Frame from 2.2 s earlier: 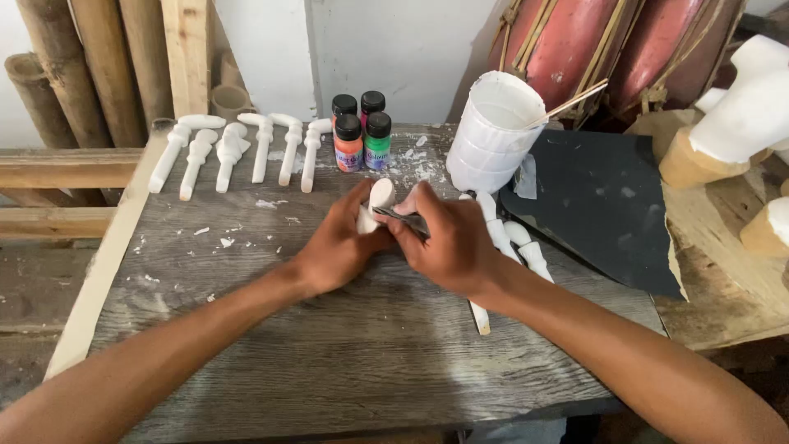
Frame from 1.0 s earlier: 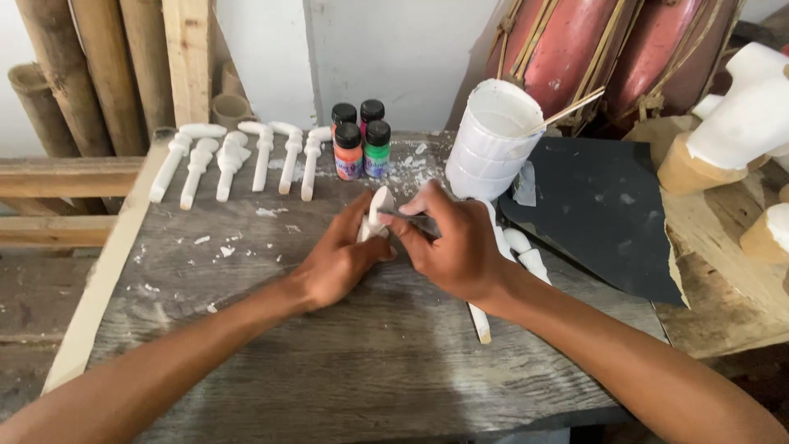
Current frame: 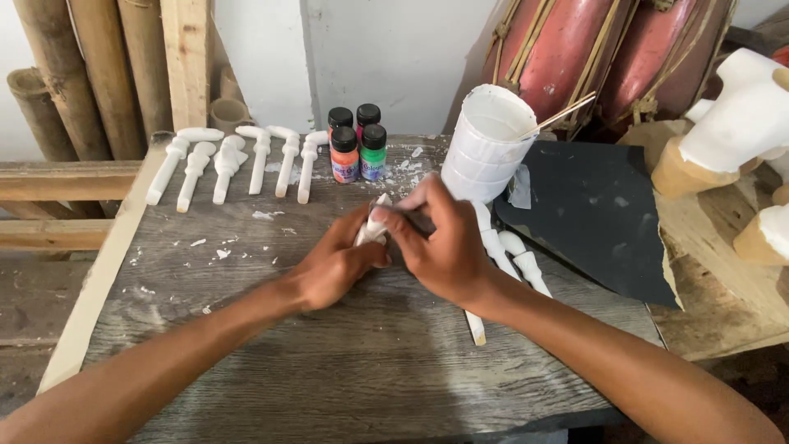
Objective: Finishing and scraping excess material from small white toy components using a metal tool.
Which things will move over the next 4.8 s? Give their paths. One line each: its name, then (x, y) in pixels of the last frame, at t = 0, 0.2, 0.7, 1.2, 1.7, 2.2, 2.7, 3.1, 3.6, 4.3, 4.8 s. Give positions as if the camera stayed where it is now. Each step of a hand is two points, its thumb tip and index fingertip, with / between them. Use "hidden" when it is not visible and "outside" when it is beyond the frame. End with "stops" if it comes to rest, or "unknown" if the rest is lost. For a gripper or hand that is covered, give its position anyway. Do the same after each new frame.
small folded piece of dark sandpaper: (413, 220) (405, 221) (402, 207) (391, 189) (385, 204) (385, 207) (397, 225) (395, 219) (386, 200) (392, 206) (387, 192)
right hand: (381, 208)/(407, 208) (377, 215)/(402, 215) (390, 206)/(399, 205) (397, 190)/(390, 217) (386, 196)/(366, 216) (384, 197)/(382, 238) (376, 220)/(372, 228) (373, 212)/(369, 227) (391, 199)/(377, 204) (384, 214)/(376, 213) (394, 192)/(383, 216)

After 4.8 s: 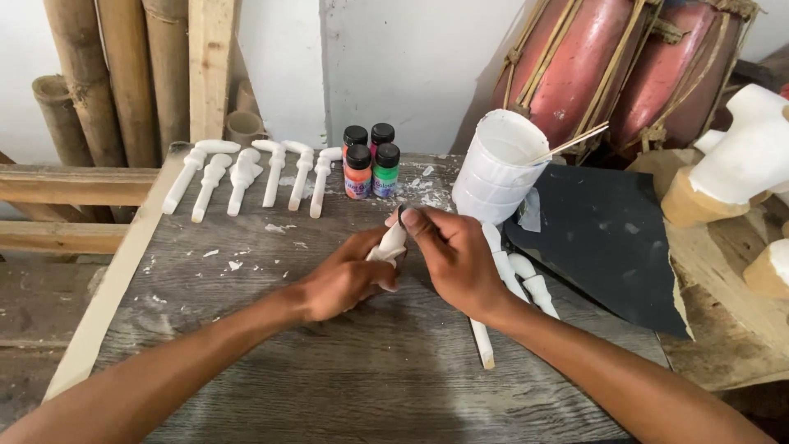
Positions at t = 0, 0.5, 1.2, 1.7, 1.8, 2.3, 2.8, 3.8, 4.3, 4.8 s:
small folded piece of dark sandpaper: (402, 216) (413, 237) (406, 238) (400, 227) (409, 239) (397, 235) (403, 222) (394, 228) (391, 233) (400, 218)
right hand: (409, 216)/(397, 239) (401, 234)/(385, 246) (398, 238)/(384, 248) (405, 223)/(390, 249) (392, 242)/(384, 241) (408, 231)/(398, 256) (413, 219)/(404, 252) (405, 223)/(412, 260) (397, 225)/(387, 244) (412, 210)/(417, 264)

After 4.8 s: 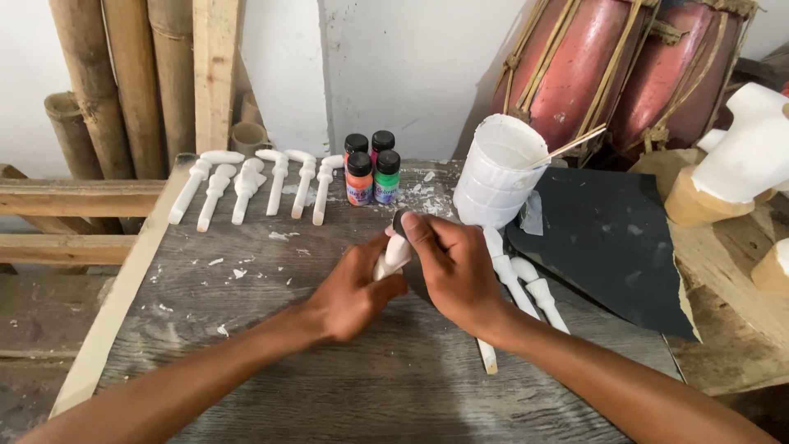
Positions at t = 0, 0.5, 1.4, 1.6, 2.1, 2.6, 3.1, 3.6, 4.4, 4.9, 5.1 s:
small white carved puppet hand piece: (393, 255) (388, 259) (390, 260) (392, 253) (406, 259) (378, 249) (375, 243) (384, 254) (399, 247) (402, 274) (398, 273)
small folded piece of dark sandpaper: (399, 222) (403, 249) (438, 217) (426, 222) (465, 198) (457, 204) (446, 236) (440, 251) (417, 235) (423, 240) (427, 253)
left hand: (401, 287)/(410, 276) (409, 286)/(415, 273) (409, 295)/(410, 285) (420, 287)/(407, 264) (418, 276)/(422, 256) (376, 228)/(389, 268) (364, 213)/(399, 248) (386, 244)/(385, 268) (395, 255)/(423, 232) (425, 287)/(404, 261) (418, 279)/(395, 269)
right hand: (411, 214)/(417, 267) (402, 244)/(400, 260) (448, 203)/(412, 225) (425, 216)/(406, 232) (459, 203)/(456, 234) (458, 206)/(446, 218) (432, 233)/(437, 232) (425, 249)/(440, 256) (418, 232)/(395, 232) (419, 242)/(392, 251) (407, 256)/(392, 246)

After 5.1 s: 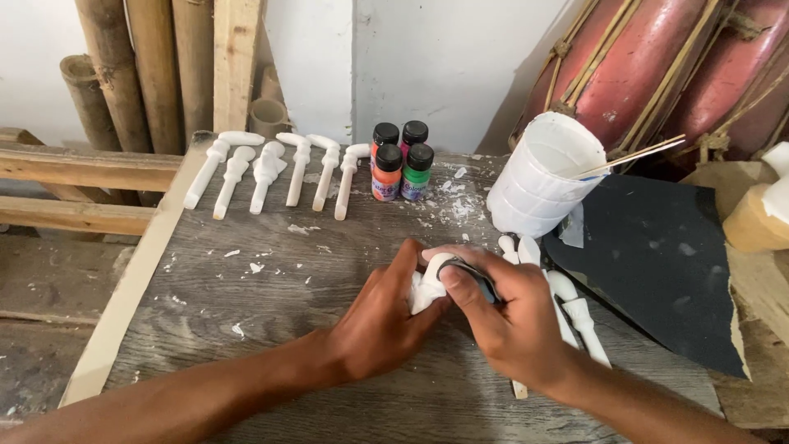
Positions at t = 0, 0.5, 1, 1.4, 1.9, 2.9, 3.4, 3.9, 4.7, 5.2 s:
small white carved puppet hand piece: (429, 284) (434, 282) (425, 282) (424, 282) (430, 277) (423, 281) (427, 283) (427, 280) (424, 274) (423, 268)
small folded piece of dark sandpaper: (469, 271) (455, 260) (465, 280) (462, 278) (450, 256) (445, 277) (448, 265) (449, 262) (454, 261) (474, 270)
left hand: (451, 293)/(425, 279) (460, 299)/(432, 276) (439, 294)/(421, 269) (436, 293)/(419, 272) (449, 292)/(424, 276) (443, 288)/(430, 270) (452, 297)/(439, 270) (439, 297)/(436, 256) (440, 287)/(437, 255) (438, 279)/(432, 251)
right hand: (447, 275)/(428, 258) (462, 260)/(433, 263) (441, 284)/(429, 261) (442, 281)/(431, 259) (457, 257)/(484, 300) (440, 278)/(424, 266) (450, 280)/(433, 271) (452, 267)/(446, 279) (450, 269)/(428, 271) (451, 276)/(430, 245)

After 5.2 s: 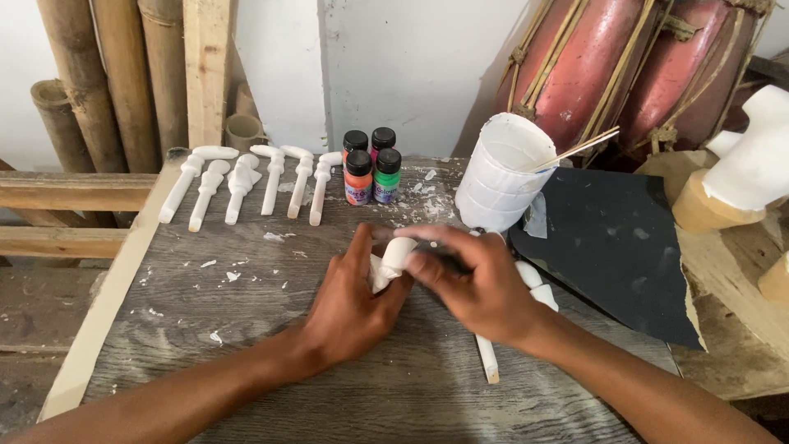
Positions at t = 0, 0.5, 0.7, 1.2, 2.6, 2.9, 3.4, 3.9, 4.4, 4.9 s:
small folded piece of dark sandpaper: (434, 258) (432, 256) (427, 267) (414, 250) (417, 241) (433, 218) (420, 246) (422, 237) (426, 242) (419, 233)
left hand: (405, 272)/(399, 246) (406, 280)/(399, 253) (406, 282)/(393, 263) (405, 283)/(395, 257) (400, 291)/(396, 249) (401, 272)/(386, 241) (399, 272)/(409, 255) (405, 272)/(409, 260) stops
right hand: (410, 264)/(394, 239) (410, 258)/(405, 259) (401, 274)/(406, 256) (414, 250)/(441, 287) (430, 240)/(434, 288) (443, 215)/(442, 263) (413, 241)/(400, 224) (416, 242)/(398, 234) (412, 235)/(403, 226) (428, 234)/(410, 234)

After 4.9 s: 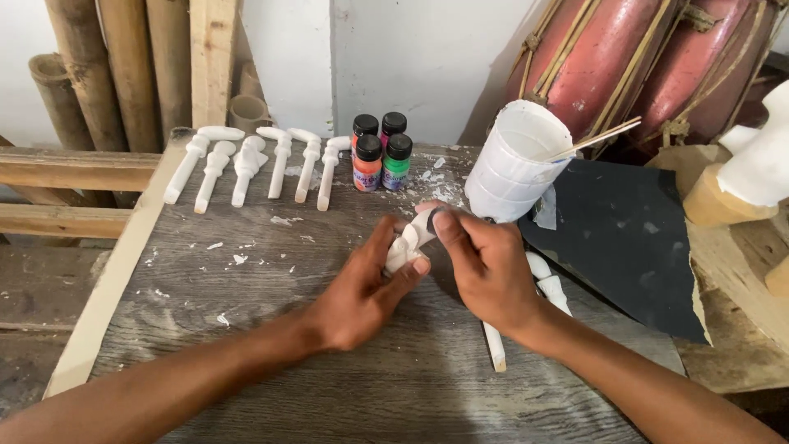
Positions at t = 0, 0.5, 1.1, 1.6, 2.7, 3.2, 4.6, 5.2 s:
small folded piece of dark sandpaper: (434, 221) (438, 227) (440, 224) (442, 223) (438, 224) (432, 228) (442, 232) (448, 248)
left hand: (420, 259)/(421, 244) (418, 258)/(424, 244) (421, 263)/(425, 247) (428, 274)/(420, 239) (436, 269)/(424, 253) (423, 250)/(416, 261) (409, 252)/(420, 256) (431, 279)/(430, 252)
right hand: (444, 222)/(425, 222) (432, 231)/(418, 215) (442, 221)/(418, 215) (441, 222)/(417, 225) (436, 224)/(412, 220) (437, 229)/(407, 216) (432, 236)/(415, 208) (436, 250)/(422, 225)

